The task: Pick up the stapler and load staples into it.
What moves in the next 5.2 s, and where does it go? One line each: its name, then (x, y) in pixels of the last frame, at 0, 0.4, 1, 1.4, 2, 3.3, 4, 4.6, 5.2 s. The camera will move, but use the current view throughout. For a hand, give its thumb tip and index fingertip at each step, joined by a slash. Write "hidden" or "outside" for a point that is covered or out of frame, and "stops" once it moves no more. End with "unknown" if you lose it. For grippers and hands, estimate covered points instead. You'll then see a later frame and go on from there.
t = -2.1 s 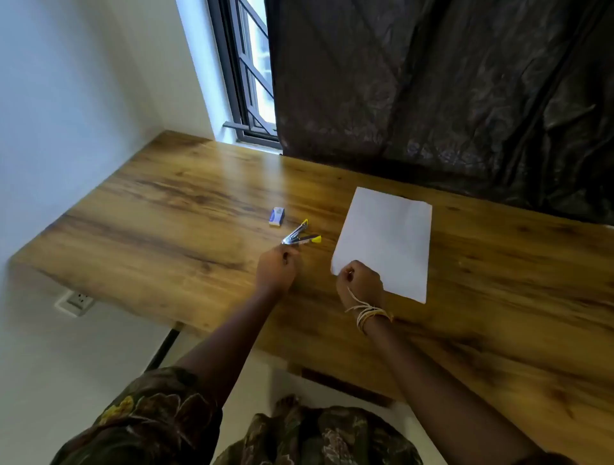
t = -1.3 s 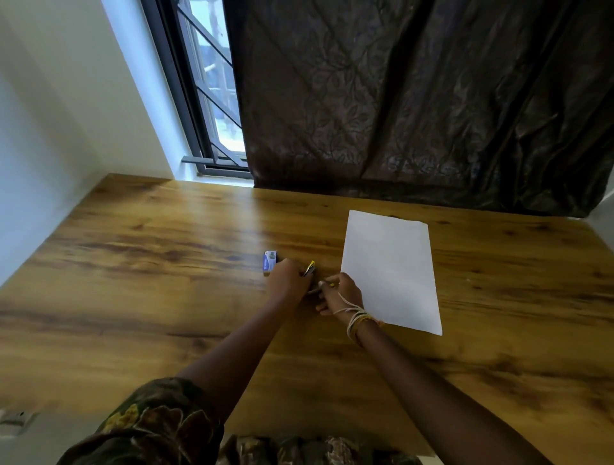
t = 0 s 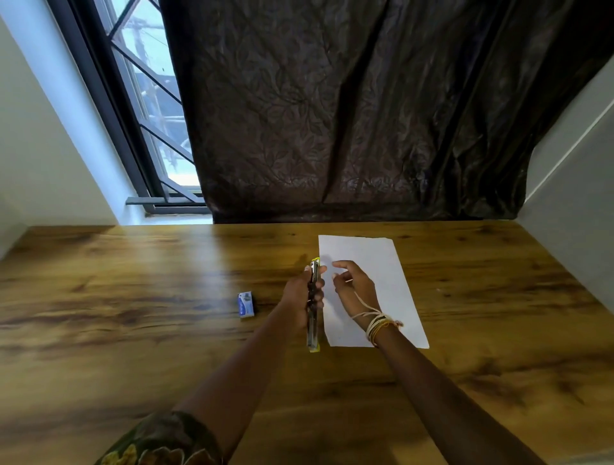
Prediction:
yellow and metal stapler: (314, 304) (304, 305) (300, 317) (304, 316) (304, 317) (310, 316) (306, 320) (302, 305) (301, 302)
left hand: (309, 271)/(327, 272) (307, 272)/(320, 281) (300, 290)/(312, 294) (295, 283)/(311, 289) (296, 282)/(310, 289) (306, 287)/(316, 291) (299, 289)/(309, 291) (295, 284)/(303, 273) (289, 280)/(294, 271)
right hand: (335, 274)/(333, 265) (331, 285)/(325, 281) (317, 286)/(307, 278) (313, 289)/(303, 280) (310, 296)/(299, 289) (333, 289)/(312, 275) (321, 298)/(304, 279) (323, 294)/(315, 283) (316, 290)/(308, 280)

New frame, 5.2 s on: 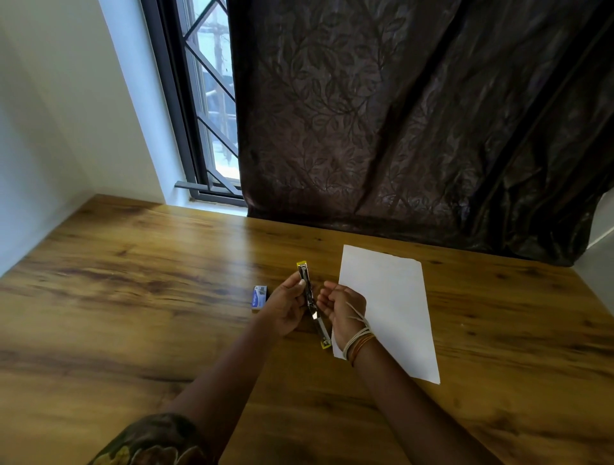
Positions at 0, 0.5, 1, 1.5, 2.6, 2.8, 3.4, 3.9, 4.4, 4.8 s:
yellow and metal stapler: (312, 306) (306, 307) (301, 310) (294, 308) (293, 306) (292, 307) (294, 310) (293, 316) stops
left hand: (304, 283)/(311, 274) (299, 291)/(305, 279) (305, 283)/(315, 280) (303, 279)/(311, 285) (303, 277)/(311, 283) (303, 278)/(311, 283) (306, 279)/(315, 286) (308, 286)/(318, 292) (297, 287)/(314, 290) (293, 278)/(298, 294)
right hand: (329, 297)/(323, 286) (330, 299)/(323, 287) (320, 279)/(313, 270) (324, 286)/(321, 272) (340, 282)/(323, 267) (337, 283)/(322, 271) (330, 271)/(319, 268) (330, 273)/(323, 274) (336, 276)/(323, 272) (327, 287)/(318, 287)

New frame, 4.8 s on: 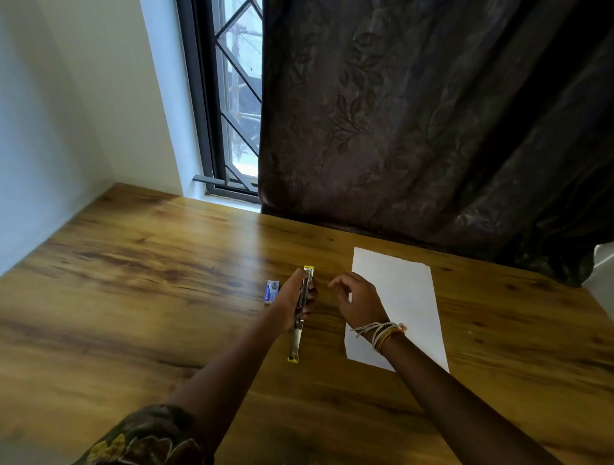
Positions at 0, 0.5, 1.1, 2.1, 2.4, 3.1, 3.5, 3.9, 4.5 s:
yellow and metal stapler: (301, 314) (303, 314) (304, 317) (312, 310) (312, 307) (313, 310) (316, 310) (316, 310) (310, 314)
left hand: (307, 275)/(312, 291) (311, 274)/(312, 291) (308, 281)/(318, 295) (308, 276)/(323, 280) (305, 273)/(321, 278) (306, 274)/(320, 277) (309, 276)/(324, 279) (308, 275)/(322, 280) (307, 277)/(320, 286)
right hand: (340, 285)/(331, 285) (338, 292)/(331, 293) (326, 282)/(318, 277) (321, 280)/(321, 274) (320, 286)/(316, 270) (320, 284)/(313, 269) (321, 281)/(314, 268) (323, 286)/(315, 278) (317, 286)/(311, 283)

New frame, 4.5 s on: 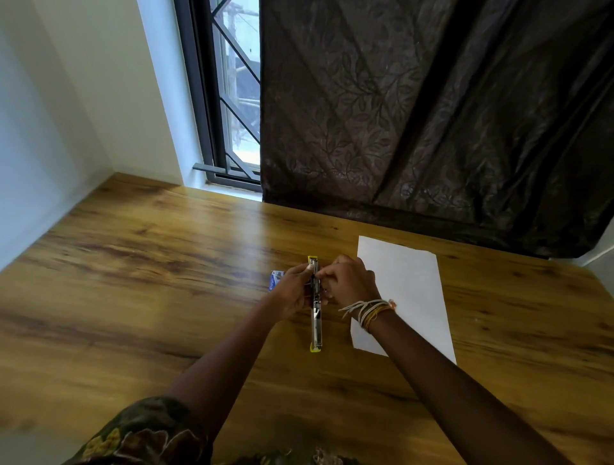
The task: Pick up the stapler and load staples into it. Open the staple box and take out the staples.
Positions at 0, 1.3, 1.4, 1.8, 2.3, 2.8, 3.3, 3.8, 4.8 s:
yellow and metal stapler: (316, 304) (339, 272) (330, 278) (301, 299) (301, 307) (300, 319) (306, 322) (301, 329) (301, 329)
small blue staple box: (275, 279) (275, 279) (275, 279) (275, 279) (275, 279) (275, 279) (275, 279) (277, 276) (293, 264)
left hand: (312, 267)/(325, 276) (331, 276)/(327, 274) (334, 284)/(328, 278) (333, 267)/(330, 281) (298, 271)/(315, 276) (305, 287)/(311, 290) (313, 290)/(309, 301) (296, 286)/(293, 293) (288, 251)/(306, 270)
right hand: (323, 276)/(316, 272) (333, 278)/(324, 275) (333, 287)/(326, 279) (340, 277)/(325, 273) (357, 269)/(327, 269) (332, 264)/(327, 264) (332, 274)/(328, 266) (344, 273)/(340, 265) (287, 278)/(300, 246)

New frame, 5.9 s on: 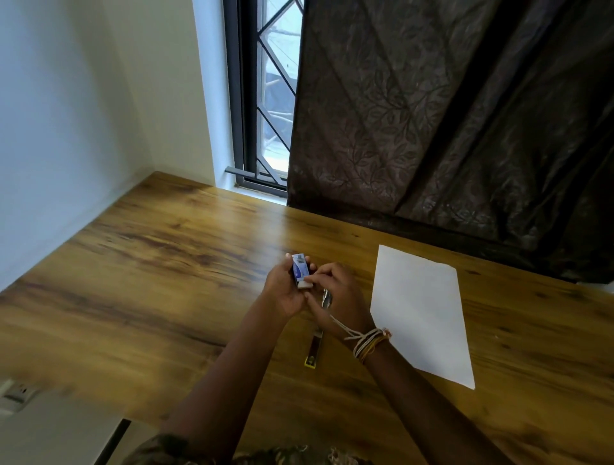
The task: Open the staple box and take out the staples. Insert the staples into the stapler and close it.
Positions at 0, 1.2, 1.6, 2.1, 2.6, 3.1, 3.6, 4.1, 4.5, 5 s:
small blue staple box: (301, 270) (299, 272) (301, 271) (303, 273) (301, 272) (298, 268) (301, 264) (279, 278) (280, 278) (285, 278)
left hand: (290, 254)/(311, 262) (287, 255)/(309, 263) (288, 255)/(310, 262) (291, 256)/(314, 262) (288, 257)/(310, 262) (284, 255)/(307, 258) (289, 255)/(311, 257) (274, 276)/(272, 279) (282, 274)/(279, 283) (315, 297)/(313, 303)
right hand: (304, 292)/(306, 278) (302, 288)/(302, 280) (305, 285)/(306, 282) (313, 272)/(310, 268) (316, 276)/(306, 277) (312, 274)/(313, 281) (304, 275)/(299, 279) (307, 277)/(308, 282) (347, 278)/(345, 274) (335, 308)/(331, 308)

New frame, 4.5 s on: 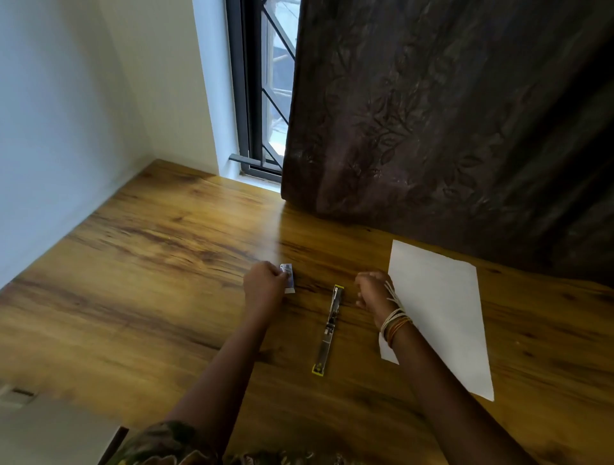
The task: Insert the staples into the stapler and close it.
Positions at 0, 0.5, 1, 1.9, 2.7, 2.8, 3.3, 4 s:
strip of staples: hidden hidden hidden (354, 301) (340, 300) (340, 301) stops
left hand: (288, 272)/(286, 282) (324, 298)/(321, 303) (343, 295)/(348, 307) (354, 303)/(346, 309) (331, 294)/(345, 310) (331, 295)/(345, 310) stops
right hand: (359, 279)/(357, 274) (345, 310)/(341, 310) (357, 313)/(350, 298) (349, 308)/(352, 294) (339, 306)/(339, 294) (338, 306)/(337, 295) stops

